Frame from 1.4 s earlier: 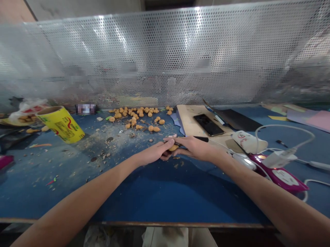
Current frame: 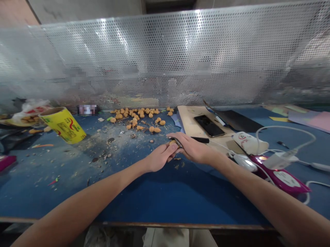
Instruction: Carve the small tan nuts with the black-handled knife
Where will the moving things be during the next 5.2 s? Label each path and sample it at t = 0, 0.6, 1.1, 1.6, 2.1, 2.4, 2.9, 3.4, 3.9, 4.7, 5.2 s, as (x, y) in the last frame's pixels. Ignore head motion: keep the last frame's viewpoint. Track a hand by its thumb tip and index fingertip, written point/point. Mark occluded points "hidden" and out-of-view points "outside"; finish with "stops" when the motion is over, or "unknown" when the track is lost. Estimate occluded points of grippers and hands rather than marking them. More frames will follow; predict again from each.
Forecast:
small tan gourd-shaped nut: (172, 143) (173, 146) (172, 141) (174, 151) (174, 144) (174, 144) (178, 158) (175, 144) (175, 148) (173, 146) (171, 143)
small thin dark scraping tool: (178, 143) (178, 145) (177, 141) (180, 150) (180, 144) (180, 145) (178, 152) (181, 147) (181, 149) (178, 146) (177, 142)
left hand: (177, 143)/(173, 154) (178, 148)/(170, 159) (176, 141)/(173, 152) (180, 150)/(174, 163) (178, 144)/(174, 156) (178, 146)/(171, 158) (182, 156)/(171, 167) (179, 147)/(173, 159) (181, 148)/(175, 162) (179, 146)/(174, 154) (176, 143)/(170, 151)
right hand: (175, 150)/(167, 137) (175, 154)/(167, 143) (174, 147)/(166, 135) (176, 159)/(165, 144) (175, 152)/(167, 134) (175, 153)/(166, 138) (175, 167)/(164, 144) (174, 156)/(167, 138) (174, 159)/(167, 143) (176, 154)/(165, 137) (177, 148)/(166, 135)

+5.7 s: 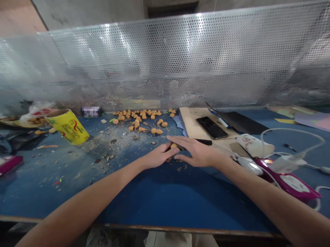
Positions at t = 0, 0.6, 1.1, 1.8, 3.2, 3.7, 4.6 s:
left hand: (180, 148)/(177, 153) (181, 150)/(178, 157) (181, 151)/(177, 159) (177, 144)/(172, 153) (181, 151)/(175, 158) (177, 143)/(171, 153) (177, 142)/(171, 151)
right hand: (177, 157)/(168, 138) (175, 159)/(166, 141) (175, 163)/(169, 145) (171, 151)/(171, 140) (175, 160)/(167, 143) (172, 150)/(172, 135) (172, 149)/(171, 129)

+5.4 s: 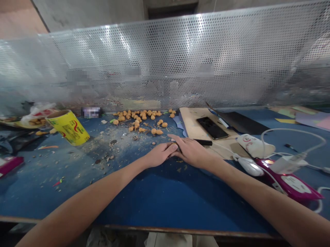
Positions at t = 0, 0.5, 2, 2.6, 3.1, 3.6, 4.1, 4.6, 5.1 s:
small tan gourd-shaped nut: (174, 145) (174, 143) (176, 149) (178, 150) (178, 156) (176, 149) (175, 143) stops
small thin dark scraping tool: (178, 147) (179, 146) (182, 150) (182, 151) (182, 154) (180, 149) (179, 146) stops
left hand: (177, 145)/(171, 155) (176, 142)/(171, 152) (182, 149)/(175, 161) (182, 150)/(174, 165) (181, 152)/(173, 167) (179, 147)/(169, 162) (177, 143)/(171, 154) stops
right hand: (171, 152)/(169, 136) (171, 149)/(170, 130) (175, 158)/(167, 138) (175, 162)/(167, 138) (174, 165)/(166, 142) (173, 156)/(169, 140) (172, 151)/(172, 138) stops

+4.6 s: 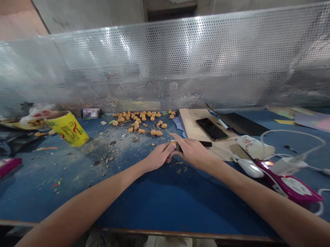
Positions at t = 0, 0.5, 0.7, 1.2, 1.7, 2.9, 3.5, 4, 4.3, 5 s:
small thin dark scraping tool: (178, 147) (179, 147) (180, 147) (185, 144) (186, 147) (186, 141) (186, 140) (184, 138) (184, 139) (183, 144)
left hand: (175, 144)/(170, 153) (175, 144)/(170, 155) (175, 142)/(171, 152) (173, 140)/(171, 149) (175, 143)/(176, 149) (173, 141)/(176, 147) (173, 142)/(178, 146) (174, 143)/(176, 143) (176, 148)/(175, 144) (177, 153)/(171, 149)
right hand: (172, 150)/(171, 135) (173, 151)/(172, 137) (175, 149)/(172, 137) (179, 143)/(172, 136) (180, 146)/(169, 141) (183, 139)/(174, 135) (181, 138)/(175, 139) (181, 139)/(177, 137) (181, 139)/(178, 140) (179, 144)/(173, 143)

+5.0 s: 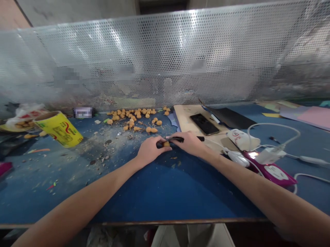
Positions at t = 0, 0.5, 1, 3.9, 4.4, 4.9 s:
small thin dark scraping tool: (177, 139) (177, 139) (174, 143) hidden (172, 141) (170, 142)

